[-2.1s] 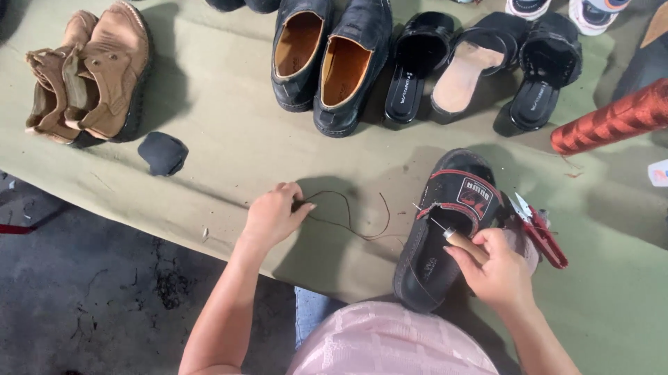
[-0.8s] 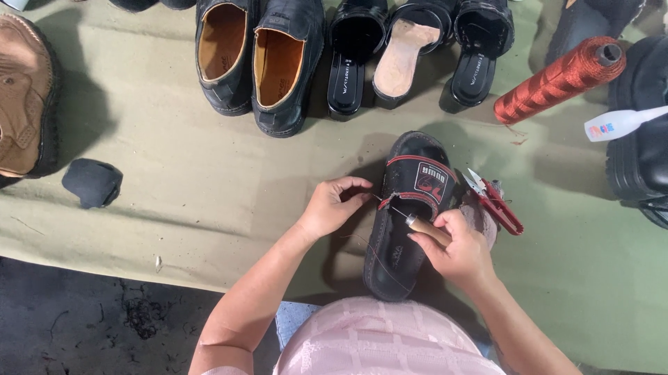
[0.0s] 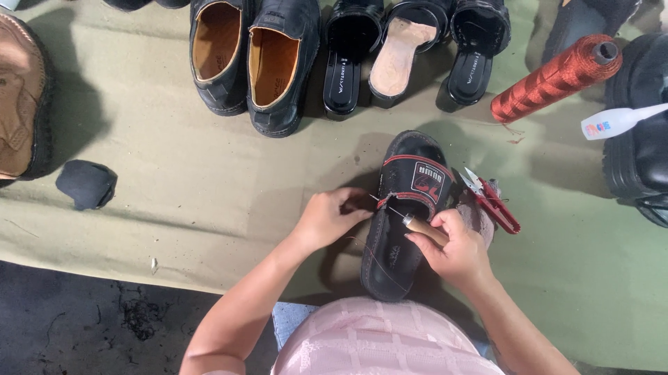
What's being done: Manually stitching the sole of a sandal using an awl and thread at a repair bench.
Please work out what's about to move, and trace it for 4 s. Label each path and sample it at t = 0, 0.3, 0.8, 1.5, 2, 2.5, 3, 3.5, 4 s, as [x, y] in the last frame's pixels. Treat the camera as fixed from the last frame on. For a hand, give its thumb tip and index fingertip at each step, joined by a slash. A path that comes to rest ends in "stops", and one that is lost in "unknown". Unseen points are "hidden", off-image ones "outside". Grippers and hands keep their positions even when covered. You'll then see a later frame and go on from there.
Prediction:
length of red-brown thread: [363, 221] [329, 217] [345, 126] [376, 152] [378, 151] [377, 177] [380, 156] [381, 176] [371, 213]
left hand: [365, 212]/[363, 196] [324, 185]/[329, 191] [336, 152]/[326, 145] [377, 177]/[379, 186] [382, 187]/[380, 189] [366, 185]/[372, 186] [407, 217]/[380, 197] [380, 206]/[381, 202] [358, 208]/[361, 204]

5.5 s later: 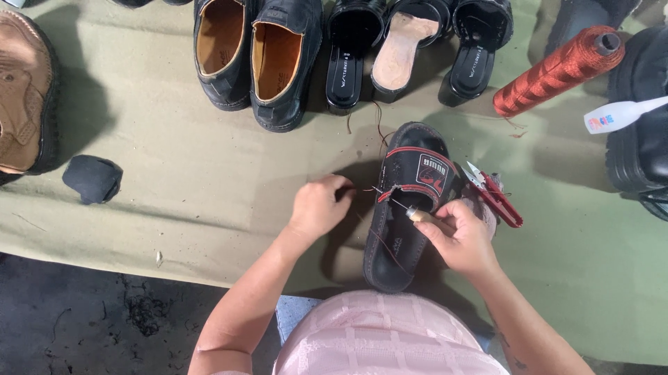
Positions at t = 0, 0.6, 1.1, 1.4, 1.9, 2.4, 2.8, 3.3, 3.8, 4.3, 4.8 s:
black slide sandal with red trim: [408, 205] [407, 211] [405, 218] [401, 216] [417, 209] stops
wooden-handled awl: [424, 219] [422, 224] [416, 227] [418, 230] [435, 226] [436, 231] [435, 231] stops
length of red-brown thread: [367, 190] [372, 115] [372, 115] [372, 115] [372, 115] [386, 195] [389, 178] [389, 183] [390, 186] [388, 189] [380, 176]
left hand: [351, 192]/[351, 185] [374, 233]/[378, 170] [445, 203]/[438, 176] [438, 191]/[432, 173] [381, 204]/[383, 187] [388, 206]/[388, 203] [390, 176]/[387, 191] [391, 181]/[392, 188] [393, 184]/[389, 191] [388, 187]/[392, 189] [368, 167]/[368, 171]
right hand: [421, 225]/[438, 219] [421, 232]/[437, 224] [413, 236]/[428, 226] [415, 243]/[429, 229] [439, 237]/[446, 237] [442, 241]/[446, 241] [439, 240]/[445, 239] [435, 240]/[444, 239] stops

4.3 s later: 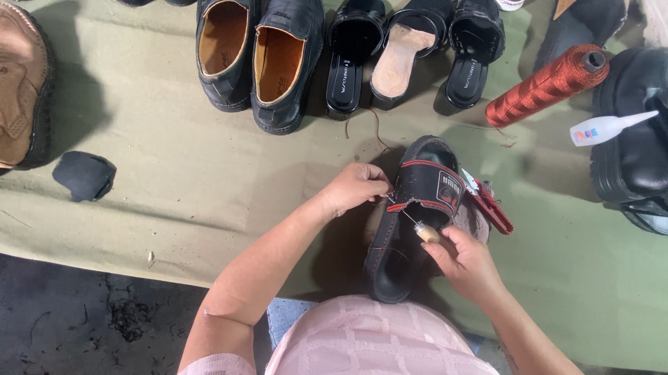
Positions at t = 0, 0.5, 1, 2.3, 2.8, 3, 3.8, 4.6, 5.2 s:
length of red-brown thread: [386, 193] [378, 179] [386, 147] [383, 185] [380, 189] [378, 191] [379, 198] [376, 185] [376, 187]
left hand: [387, 190]/[390, 193] [367, 171]/[367, 174] [392, 154]/[400, 144] [379, 185]/[387, 185] [369, 193]/[373, 194] [365, 196]/[366, 197] [379, 209]/[383, 206] [386, 224]/[370, 234] [377, 219]/[368, 221]

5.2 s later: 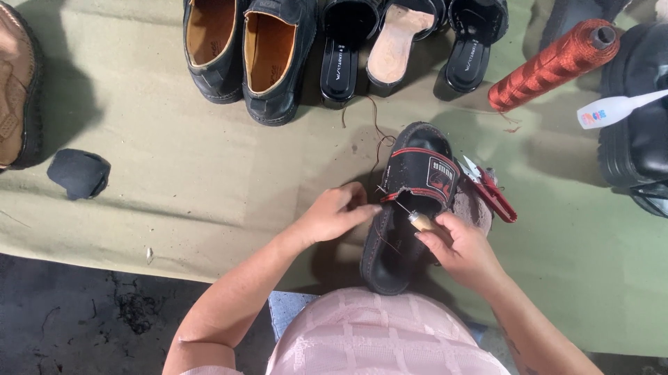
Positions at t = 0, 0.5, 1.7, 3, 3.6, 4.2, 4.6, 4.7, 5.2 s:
length of red-brown thread: [373, 177] [371, 178] [373, 175] [373, 178] [372, 181] [373, 180] [370, 176] [363, 178] [152, 174]
left hand: [374, 210]/[365, 212] [370, 215]/[368, 229] [363, 177]/[366, 185] [363, 194]/[367, 194] [370, 199]/[372, 200] [373, 213]/[370, 217] [350, 181]/[356, 183] [340, 173]/[343, 174] [135, 190]/[140, 184]

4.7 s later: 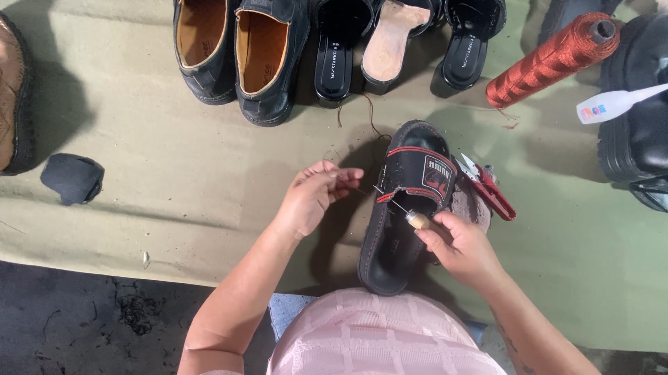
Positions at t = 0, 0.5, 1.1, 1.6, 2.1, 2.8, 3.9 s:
wooden-handled awl: [417, 220] [420, 221] [419, 223] [420, 220] [425, 227] [419, 234] [416, 242]
length of red-brown thread: [360, 179] [145, 178] [272, 203] [266, 200] [265, 196] [292, 183] [320, 179]
left hand: [338, 174]/[340, 175] [127, 196]/[132, 190] [363, 196]/[368, 193] [344, 191]/[353, 189] [342, 168]/[341, 175] [349, 121]/[346, 134] [397, 155]/[422, 171]
right hand: [420, 232]/[428, 231] [422, 233]/[430, 233] [421, 234]/[430, 234] [422, 233]/[430, 234] [429, 230]/[430, 250] [422, 240]/[420, 259] [419, 252]/[425, 271]

